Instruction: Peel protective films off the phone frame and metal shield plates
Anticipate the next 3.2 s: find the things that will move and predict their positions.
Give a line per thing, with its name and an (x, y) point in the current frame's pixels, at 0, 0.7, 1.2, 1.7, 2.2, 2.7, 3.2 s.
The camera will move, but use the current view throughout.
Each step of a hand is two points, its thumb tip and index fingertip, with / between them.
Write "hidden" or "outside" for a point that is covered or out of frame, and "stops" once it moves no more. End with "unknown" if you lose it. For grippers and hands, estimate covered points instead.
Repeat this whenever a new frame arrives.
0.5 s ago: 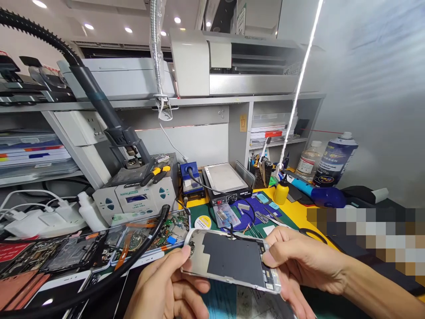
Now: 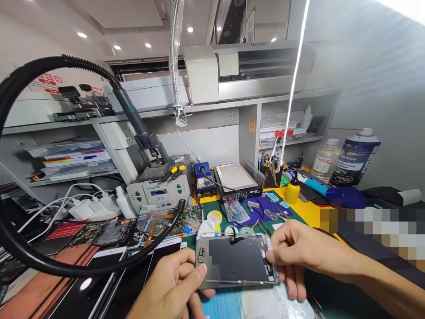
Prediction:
metal shield plate with black patch: (232, 261) (232, 277) (230, 280) stops
thin phone bezel frame: (236, 261) (235, 273) (234, 250) (232, 263) (233, 274) (236, 278) (233, 279)
left hand: (213, 261)/(207, 279) (206, 295)/(202, 268) unknown
right hand: (265, 260)/(283, 277) (265, 263)/(277, 264) (267, 243)/(277, 252) (265, 256)/(271, 257) (266, 253)/(272, 268) (257, 253)/(249, 239) (250, 261)/(246, 240)

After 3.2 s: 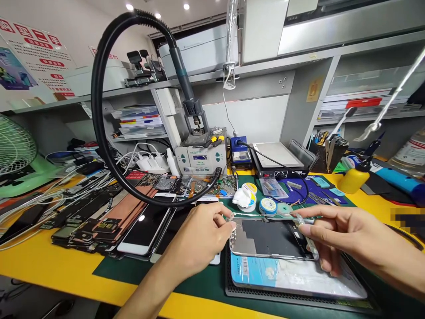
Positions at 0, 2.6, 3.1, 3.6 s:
thin phone bezel frame: (272, 237) (263, 231) (262, 231) (269, 234)
left hand: (235, 222)/(234, 224) (230, 238)/(241, 240) (230, 236)/(241, 240) (231, 237)/(244, 245)

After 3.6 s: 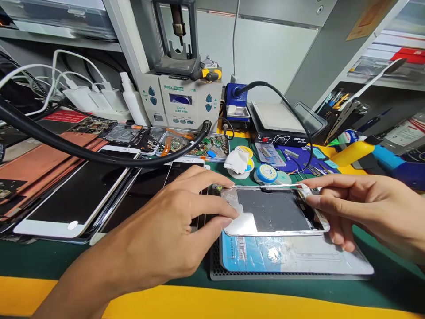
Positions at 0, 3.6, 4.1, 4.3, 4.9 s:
left hand: (226, 214)/(242, 222) (195, 158)/(200, 154) unknown
right hand: (307, 199)/(297, 192) (355, 173)/(349, 200) (387, 161)/(384, 201) (398, 166)/(401, 207) (396, 174)/(406, 218)

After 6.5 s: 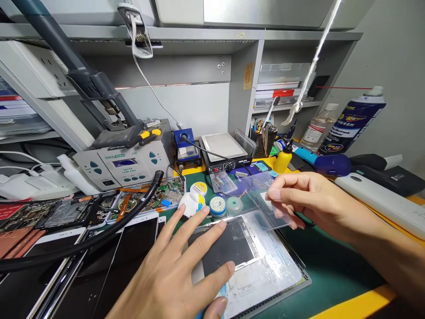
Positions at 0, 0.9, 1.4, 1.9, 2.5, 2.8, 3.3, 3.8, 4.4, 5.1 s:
metal shield plate with black patch: (222, 248) (222, 248) (222, 248) (222, 248) (222, 248) (222, 248) (222, 248) (216, 255) (215, 253) (230, 191)
thin phone bezel frame: (222, 246) (215, 251) (182, 230) (149, 208) (167, 214) (181, 190) (121, 203) (120, 203) (126, 196) (115, 198)
clear protective film: (271, 202) (310, 214) (303, 213) (288, 212) hidden hidden hidden hidden hidden hidden
left hand: (210, 286)/(231, 271) (208, 273)/(217, 231) unknown
right hand: (266, 193)/(276, 206) (297, 188)/(311, 196) (296, 195)/(306, 202) unknown

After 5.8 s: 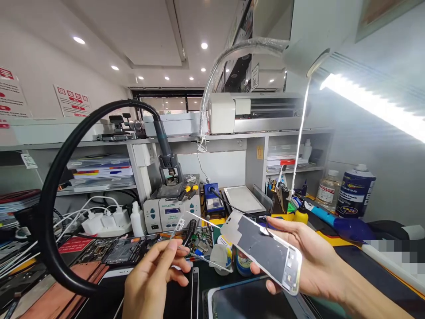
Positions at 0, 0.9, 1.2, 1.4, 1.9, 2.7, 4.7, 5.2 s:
metal shield plate with black patch: (260, 248) (237, 236) (237, 240) (235, 245) (234, 246) (233, 251) (246, 276) (247, 279)
thin phone bezel frame: (199, 239) (209, 258) (214, 266) (209, 265) (210, 263) (210, 269) hidden hidden
right hand: (264, 218)/(244, 232) (241, 259)/(241, 226) (245, 255)/(241, 224) (243, 263)/(237, 229) (241, 265)/(236, 232) (243, 267)/(235, 236) (251, 254)/(245, 253) (251, 257)/(246, 257)

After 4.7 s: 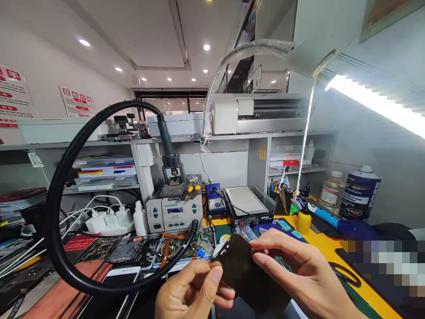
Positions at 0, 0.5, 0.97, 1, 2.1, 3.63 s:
metal shield plate with black patch: (251, 276) (252, 279) (246, 282) (246, 284) (251, 259) (247, 258)
right hand: (256, 254)/(250, 253) (256, 257)/(251, 257) (251, 262)/(252, 262) (250, 262)/(252, 264) (256, 231)/(252, 235) (259, 253)/(262, 257)

